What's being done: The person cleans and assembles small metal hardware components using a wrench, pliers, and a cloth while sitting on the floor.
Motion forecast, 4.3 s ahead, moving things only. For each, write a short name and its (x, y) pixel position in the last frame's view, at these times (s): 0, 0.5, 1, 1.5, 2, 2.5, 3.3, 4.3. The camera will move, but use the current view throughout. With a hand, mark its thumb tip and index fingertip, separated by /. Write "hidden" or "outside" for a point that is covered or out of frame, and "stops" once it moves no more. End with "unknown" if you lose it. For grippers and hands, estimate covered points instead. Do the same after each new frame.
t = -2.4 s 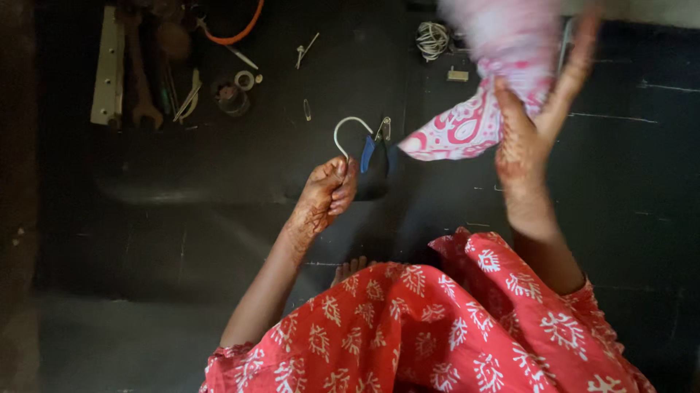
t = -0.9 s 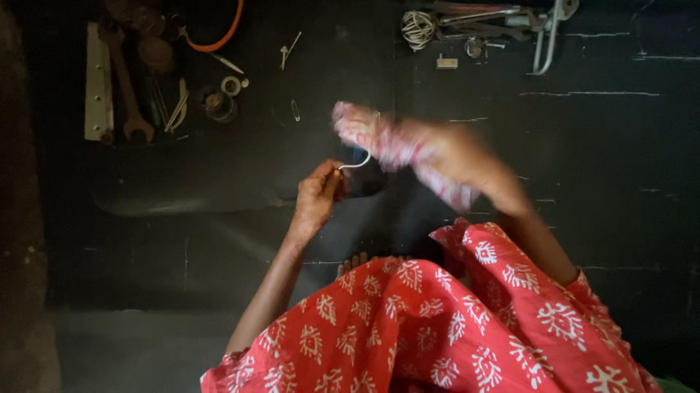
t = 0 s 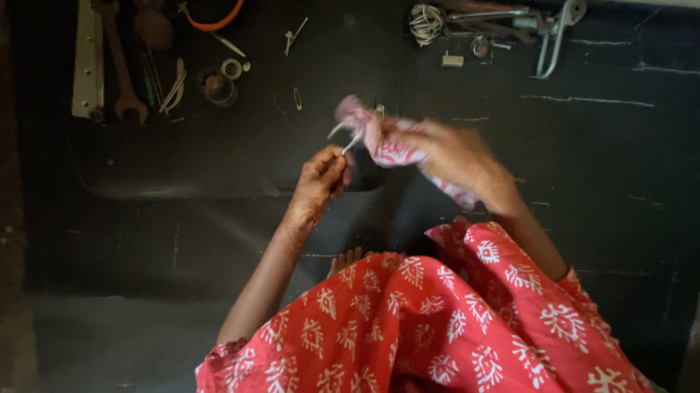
curved metal hook: (350, 135) (367, 141) (357, 137) (391, 151) (388, 151) (481, 38) (470, 31) (470, 31)
pink patterned cloth: (392, 142) (401, 109) (440, 118) (443, 151) (443, 151) (443, 151) (427, 138) (452, 45)
safety pin: (297, 99) (297, 99) (297, 99) (297, 99) (297, 99) (297, 99) (288, 97) (280, 113)
left hand: (342, 160)/(347, 167) (347, 168)/(355, 166) (341, 165)/(352, 165) (367, 186)/(370, 181) (371, 195)/(372, 181) (376, 187)/(377, 176) (294, 106)/(287, 82) (281, 114)/(279, 109)
right hand: (423, 168)/(397, 143) (435, 143)/(428, 99) (453, 144)/(446, 100) (379, 170)/(372, 165) (374, 179)/(372, 160) (472, 77)/(498, 39) (412, 165)/(418, 126) (470, 33)/(519, 8)

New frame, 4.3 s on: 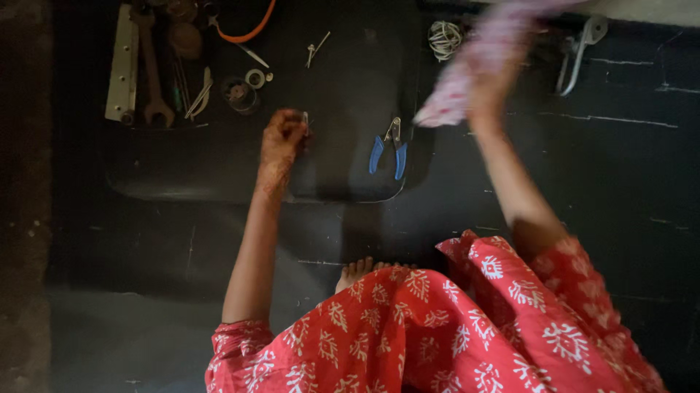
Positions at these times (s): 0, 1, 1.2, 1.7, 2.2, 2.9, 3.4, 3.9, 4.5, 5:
pink patterned cloth: (476, 63) (336, 129) (423, 81) (381, 140) (393, 181) (405, 185) (407, 176) (400, 189) (397, 180) (451, 123)
safety pin: (305, 121) (347, 132) (357, 135) hidden hidden hidden (377, 162) hidden hidden (366, 137)
left hand: (302, 121)/(301, 117) (351, 140)/(349, 137) (352, 144)/(350, 140) (369, 150)/(367, 144) (376, 157)/(366, 123) (376, 159)/(379, 142) (374, 167)/(373, 154) (368, 158)/(364, 150) (375, 163)/(371, 155) (354, 147)/(353, 148)
right hand: (491, 52)/(541, 29) (392, 150)/(374, 141) (430, 96)/(438, 63) (388, 132)/(392, 115) (384, 163)/(380, 136) (381, 170)/(381, 141) (387, 169)/(386, 138) (384, 172)/(389, 137) (388, 152)/(388, 129) (448, 119)/(495, 78)

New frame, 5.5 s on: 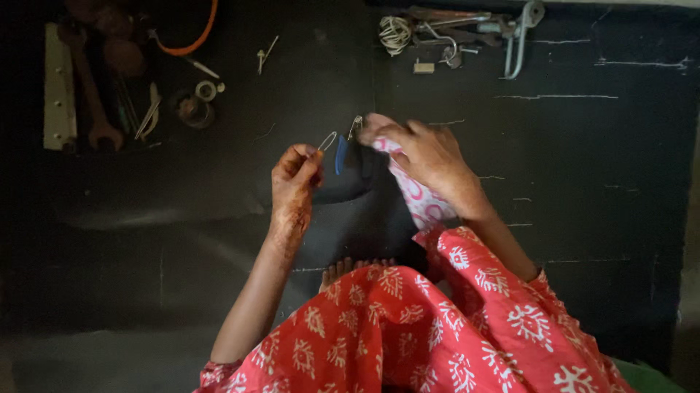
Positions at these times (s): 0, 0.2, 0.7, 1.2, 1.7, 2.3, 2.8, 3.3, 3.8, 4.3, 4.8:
pink patterned cloth: (413, 180) (424, 175) (424, 175) (424, 175) (424, 175) (424, 175) (424, 175) (423, 178) (476, 95) (430, 89) (427, 98)
safety pin: (327, 142) (335, 147) (423, 79) hidden hidden hidden hidden hidden hidden hidden hidden
nail and screw: (266, 53) (266, 53) (266, 53) (266, 53) (266, 53) (266, 53) (280, 51) (317, 69) (372, 94) (349, 110) (353, 105)
small beige block: (423, 68) (423, 68) (423, 68) (413, 50) (431, 78) stops
left hand: (318, 154)/(316, 156) (329, 156)/(328, 158) (358, 175)/(362, 171) (344, 175)/(347, 175) (352, 170)/(353, 166) (263, 59)/(261, 50) (292, 65)/(285, 63) (301, 47)/(302, 54) (321, 80)/(325, 76) (336, 95)/(340, 95) (327, 97)/(329, 100)
right hand: (389, 154)/(379, 123) (378, 163)/(377, 127) (427, 80)/(428, 73) (423, 55)/(427, 13) (453, 54)/(453, 17) (310, 64)/(303, 56) (315, 58)/(313, 28) (398, 171)/(415, 129) (456, 86)/(485, 31) (424, 48)/(430, 24) (400, 48)/(401, 17)

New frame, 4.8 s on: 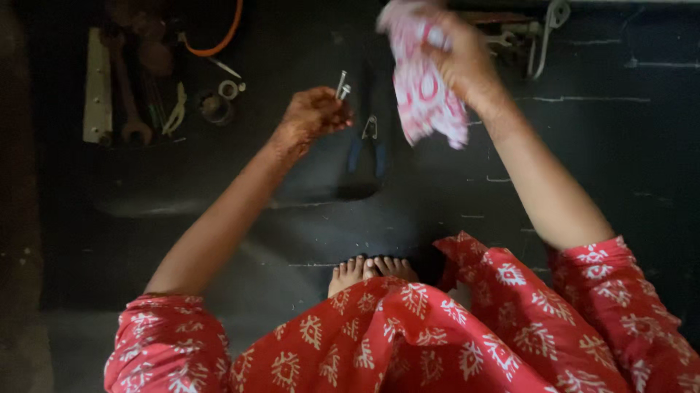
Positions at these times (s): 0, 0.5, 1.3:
pink patterned cloth: (421, 79) (444, 70) (490, 179)
nail and screw: (342, 87) (404, 83) (471, 117)
left hand: (341, 99)/(343, 102) (358, 113)/(360, 113) (361, 131)/(367, 138)
right hand: (416, 48)/(418, 17) (413, 84)/(401, 55) (413, 152)/(406, 118)

